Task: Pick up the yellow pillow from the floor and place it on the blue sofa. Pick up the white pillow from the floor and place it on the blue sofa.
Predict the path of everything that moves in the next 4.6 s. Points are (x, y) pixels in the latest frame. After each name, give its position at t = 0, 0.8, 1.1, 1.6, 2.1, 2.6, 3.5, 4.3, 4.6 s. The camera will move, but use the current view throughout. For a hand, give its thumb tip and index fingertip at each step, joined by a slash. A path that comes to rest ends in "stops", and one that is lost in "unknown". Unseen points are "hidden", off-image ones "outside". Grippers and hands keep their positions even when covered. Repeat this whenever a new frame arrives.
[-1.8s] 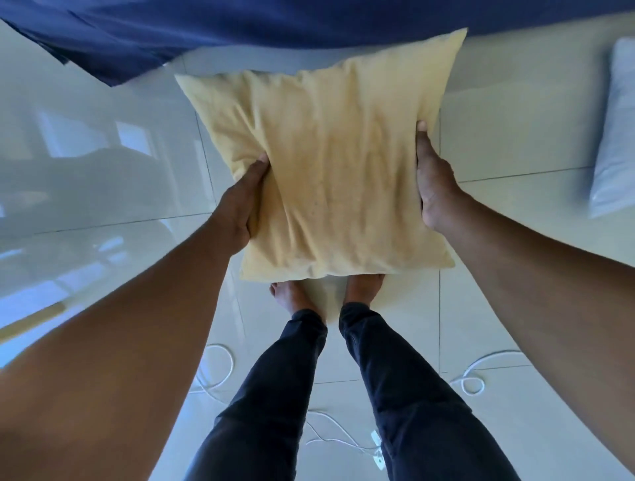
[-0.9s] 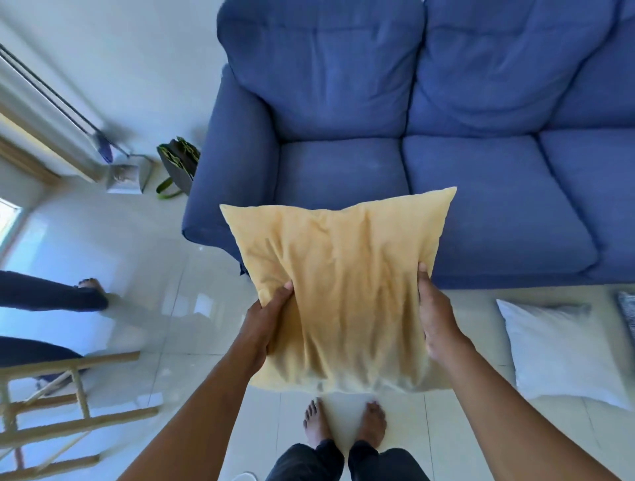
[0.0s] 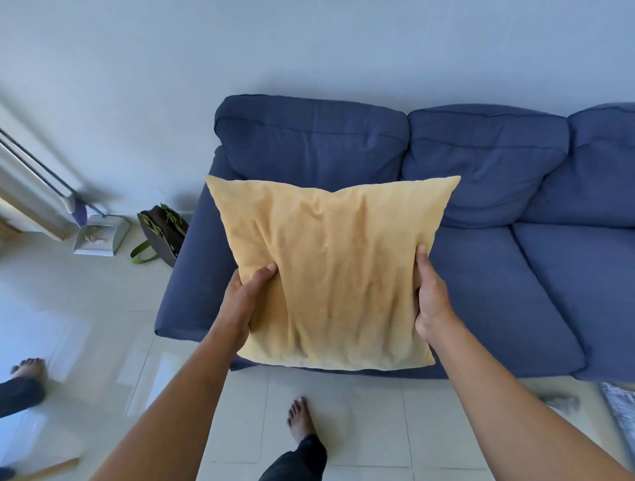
yellow pillow: (335, 276) (329, 220) (330, 205) (325, 201) (324, 197) (324, 196) (407, 241) stops
left hand: (273, 261)/(263, 259) (290, 194)/(284, 191) (297, 183)/(287, 178) (295, 186)/(288, 179) (277, 144)/(274, 147) (269, 147)/(264, 159) (420, 210)/(414, 198) outside outside
right hand: (415, 241)/(392, 251) (382, 167)/(376, 187) (375, 160)/(373, 177) (360, 160)/(365, 184) (370, 147)/(373, 148) (377, 153)/(378, 166) (473, 239)/(503, 243) outside outside

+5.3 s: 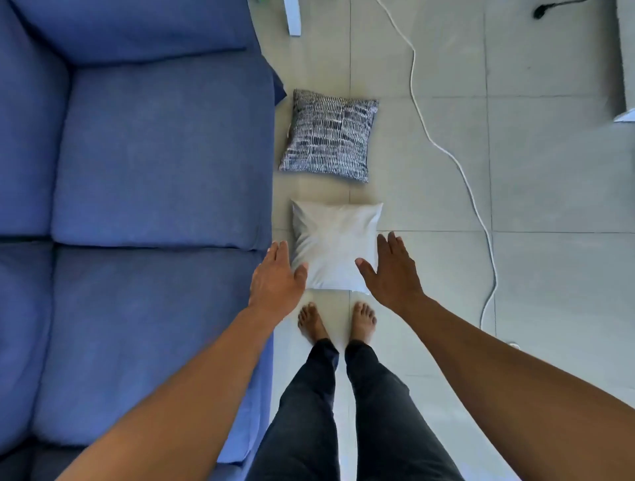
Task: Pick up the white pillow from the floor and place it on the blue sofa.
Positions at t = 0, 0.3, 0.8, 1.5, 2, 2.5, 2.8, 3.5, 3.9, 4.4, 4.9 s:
white pillow: (335, 245) (335, 245) (335, 240) (347, 235) (331, 233) (236, 261) (153, 298) (86, 347) (47, 334) (57, 333) (78, 329)
left hand: (302, 263)/(280, 240) (311, 249)/(296, 240) (318, 238)/(303, 238) (323, 231)/(316, 231) (269, 232)/(266, 234) (93, 353)/(111, 341) outside outside outside outside outside
right hand: (361, 258)/(384, 236) (357, 245)/(373, 233) (356, 236)/(373, 238) (370, 215)/(375, 221) (361, 203)/(368, 206) (175, 240)/(190, 231) outside/(11, 296) outside outside outside outside

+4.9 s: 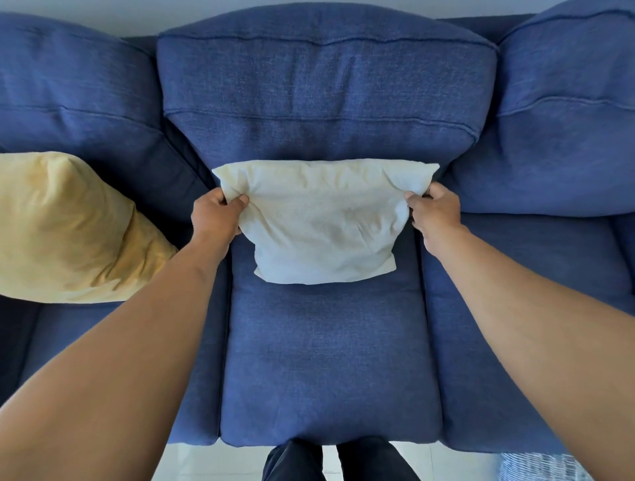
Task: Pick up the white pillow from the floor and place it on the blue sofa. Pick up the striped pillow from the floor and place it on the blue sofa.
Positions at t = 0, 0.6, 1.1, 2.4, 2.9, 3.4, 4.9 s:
white pillow: (325, 220) (340, 220) stops
black-and-white striped pillow: (541, 468) (541, 468) (541, 468) (541, 468) (541, 468) (541, 468) outside
left hand: (243, 197)/(244, 197) (291, 243)/(274, 219) (430, 329)/(425, 275) outside outside outside outside
right hand: (405, 193)/(406, 197) (412, 233)/(412, 249) (528, 382)/(577, 365) outside outside outside outside

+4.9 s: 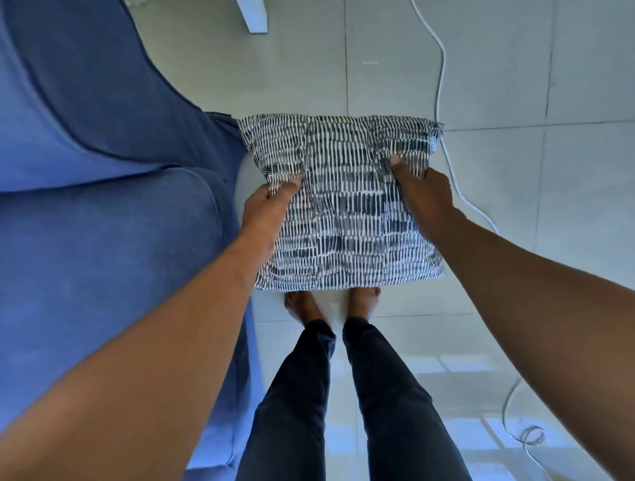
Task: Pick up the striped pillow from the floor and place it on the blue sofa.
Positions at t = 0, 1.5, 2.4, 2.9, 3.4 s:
black-and-white striped pillow: (345, 201) outside outside outside outside
left hand: (303, 173)/(295, 179) outside outside outside outside
right hand: (391, 147)/(396, 183) outside outside outside outside

